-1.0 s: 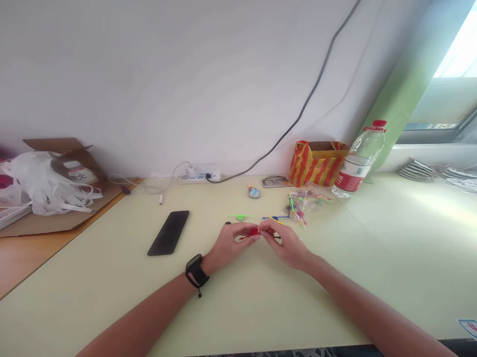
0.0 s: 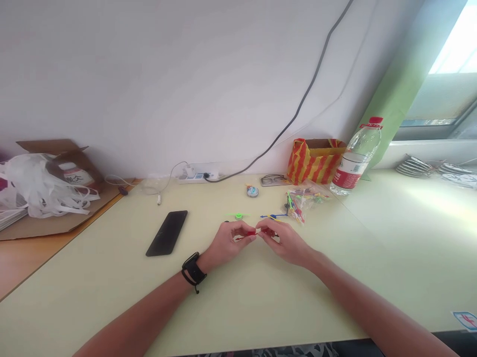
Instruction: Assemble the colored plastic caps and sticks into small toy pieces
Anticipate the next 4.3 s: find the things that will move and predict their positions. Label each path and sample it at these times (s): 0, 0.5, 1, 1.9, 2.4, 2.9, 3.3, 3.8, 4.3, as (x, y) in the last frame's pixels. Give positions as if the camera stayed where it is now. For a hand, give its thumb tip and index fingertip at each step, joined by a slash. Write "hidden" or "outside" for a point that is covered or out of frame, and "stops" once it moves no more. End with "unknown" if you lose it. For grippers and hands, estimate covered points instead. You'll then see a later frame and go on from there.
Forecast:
red plastic stick: (253, 234) (253, 235) (249, 227) stops
black plastic cap: hidden hidden hidden hidden hidden (227, 219) (241, 223) (252, 229) (251, 232)
black plastic stick: hidden (270, 236) (271, 236) (273, 235) (274, 228) (269, 219) (263, 222) (251, 233) (250, 235)
left hand: (257, 238)/(257, 236) (252, 232)/(255, 227) (248, 225)/(248, 221) (251, 229)/(247, 230) (243, 230)/(250, 229) (228, 222)/(229, 220) (249, 226)/(246, 222) (258, 236)/(260, 229) (258, 238)/(259, 231)
right hand: (262, 234)/(257, 234) (266, 224)/(264, 220) (263, 236)/(284, 255) (285, 234)/(285, 238) (282, 228)/(281, 232) (277, 220)/(277, 225) (270, 221)/(266, 223) (262, 231)/(255, 228) (263, 235)/(256, 234)

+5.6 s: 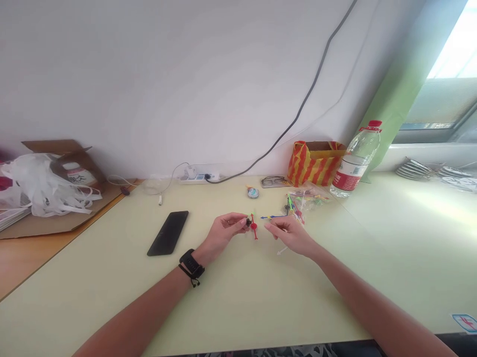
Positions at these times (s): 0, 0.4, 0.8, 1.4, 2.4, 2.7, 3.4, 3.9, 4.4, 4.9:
black plastic cap: (248, 222) (240, 215) (241, 220) (245, 227) stops
black plastic stick: (250, 223) (242, 215) (243, 220) (248, 228) stops
white plastic cap: hidden hidden hidden hidden (253, 230) (253, 234) (252, 235) (256, 234) (253, 229) (219, 199)
white plastic stick: (282, 250) (282, 250) (285, 248) (274, 233) (249, 231) (250, 235) (252, 236) (254, 237) (256, 234) (220, 199)
left hand: (246, 221)/(248, 219) (238, 214)/(240, 212) (244, 220)/(242, 219) (236, 221)/(233, 213) (259, 239)/(261, 230) (260, 238)/(263, 232) (258, 239)/(258, 237) (257, 237)/(258, 235) (252, 230)/(251, 225) (219, 201)/(218, 199)
right hand: (266, 226)/(281, 239) (283, 241)/(286, 244) (290, 248)/(288, 249) (279, 233)/(281, 236) (261, 232)/(258, 229) (260, 236)/(257, 236) (261, 237)/(261, 235) (262, 231)/(262, 228) (268, 224)/(267, 238) (281, 208)/(280, 219)

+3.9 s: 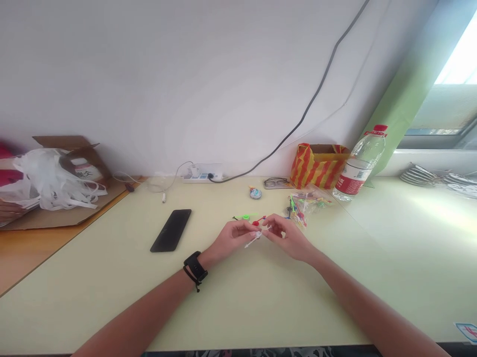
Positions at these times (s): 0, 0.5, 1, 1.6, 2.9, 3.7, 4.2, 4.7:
white plastic cap: (258, 234) (256, 229) (222, 198) (227, 218) hidden (235, 219) stops
white plastic stick: (256, 237) (259, 234) (223, 198) (227, 219) hidden (234, 219) stops
blue cap-and-stick toy: (276, 218) (276, 218) (276, 218) (270, 222) (264, 224) stops
left hand: (259, 236)/(260, 235) (254, 230)/(254, 225) (223, 200)/(221, 198) (231, 212)/(231, 214) (243, 150)/(254, 183) (244, 187)/(239, 193) (251, 189)/(246, 185) (251, 183)/(245, 179)
right hand: (264, 231)/(264, 228) (270, 224)/(269, 239) (284, 209)/(282, 220) (276, 227)/(271, 223) (254, 152)/(260, 194) (256, 172)/(262, 184) (268, 201)/(266, 200) (276, 202)/(275, 202)

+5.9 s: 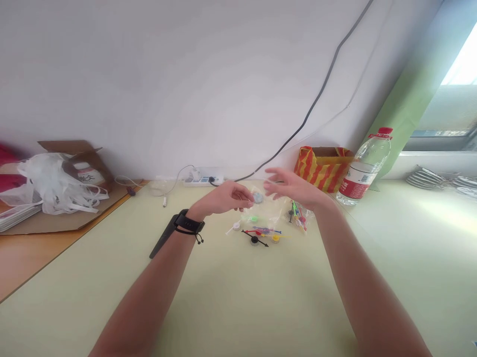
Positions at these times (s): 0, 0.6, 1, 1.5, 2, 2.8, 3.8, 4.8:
small clear plastic bag: (262, 210) (261, 207) (260, 208) (249, 203) stops
left hand: (255, 206)/(253, 205) (247, 206)/(240, 210) (249, 205)/(247, 205) (246, 191)/(242, 196) (247, 192)/(245, 198) (244, 207)/(246, 203) (247, 201)/(258, 199) (243, 199)/(258, 191)
right hand: (266, 188)/(263, 175) (270, 194)/(276, 196) (268, 197)/(270, 199) (263, 177)/(269, 180) (263, 186)/(262, 177) (265, 183)/(266, 179) (267, 209)/(257, 205) (268, 204)/(256, 205)

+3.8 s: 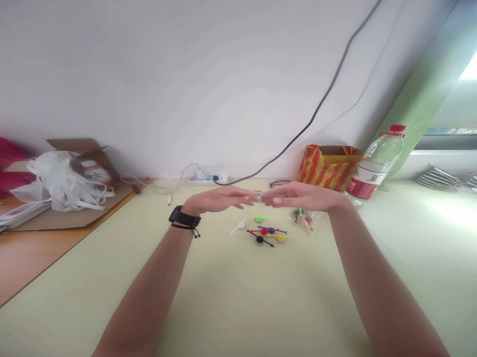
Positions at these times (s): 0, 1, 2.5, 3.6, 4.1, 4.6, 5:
green cap-and-stick toy: (259, 220) (259, 220) hidden (260, 216) (279, 180) (262, 192) (246, 207)
small clear plastic bag: (256, 199) (255, 200) (246, 218) (235, 206) (237, 208) (240, 206) (240, 205)
left hand: (253, 200)/(264, 198) (250, 198)/(264, 190) (262, 232)/(277, 202) (235, 212)/(240, 202) (241, 219)/(244, 207) (246, 217)/(250, 204) (246, 209)/(251, 200)
right hand: (275, 208)/(263, 204) (276, 204)/(262, 204) (279, 255)/(250, 228) (263, 216)/(260, 217) (281, 176)/(285, 167) (268, 181)/(272, 184) (269, 181)/(264, 186)

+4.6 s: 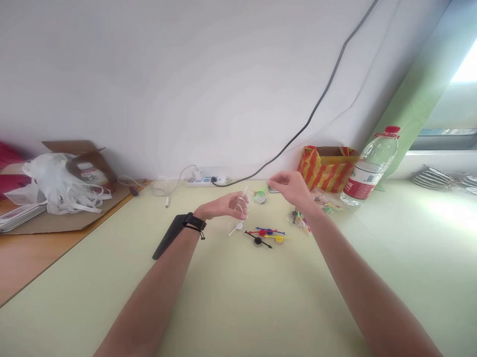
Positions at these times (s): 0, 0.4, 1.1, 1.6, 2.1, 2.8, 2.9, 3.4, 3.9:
red plastic stick: (262, 233) (262, 233) (262, 233) (262, 233) (262, 233) (262, 233) (262, 233) (254, 233) (262, 220)
black plastic cap: (258, 241) (258, 241) (258, 241) (258, 241) (258, 241) (258, 241) (258, 241) (259, 240) (267, 228)
black plastic stick: (258, 240) (258, 240) (258, 240) (258, 240) (258, 240) (258, 240) (258, 240) (260, 238) (266, 225)
white plastic cap: (239, 226) (239, 226) (245, 220) (267, 184) (247, 195) (248, 203) (245, 199) (242, 207) (246, 210)
white plastic stick: (238, 226) (238, 226) (246, 219) (266, 184) (249, 193) (248, 203) (245, 199) (243, 207) (247, 210)
green cap-and-stick toy: (260, 193) (244, 208) (221, 210) (225, 217) (234, 216) (246, 202) (244, 199) (246, 211) (250, 214)
small clear plastic bag: (238, 207) (238, 206) (228, 199) (234, 206) (240, 204) (246, 196) (243, 196) (243, 203) (246, 203)
left hand: (245, 219)/(248, 205) (244, 210)/(250, 201) (230, 197)/(235, 197) (238, 214)/(245, 201) (249, 214)/(252, 198) (254, 211)/(257, 204) (252, 208)/(253, 196) (253, 219)/(253, 209) (255, 223)/(254, 213)
right hand: (266, 182)/(270, 185) (267, 182)/(263, 187) (245, 222)/(243, 225) (276, 171)/(277, 173) (257, 185)/(257, 191) (274, 186)/(266, 174) (274, 193)/(267, 189) (256, 240)/(258, 239) (267, 226)/(269, 226)

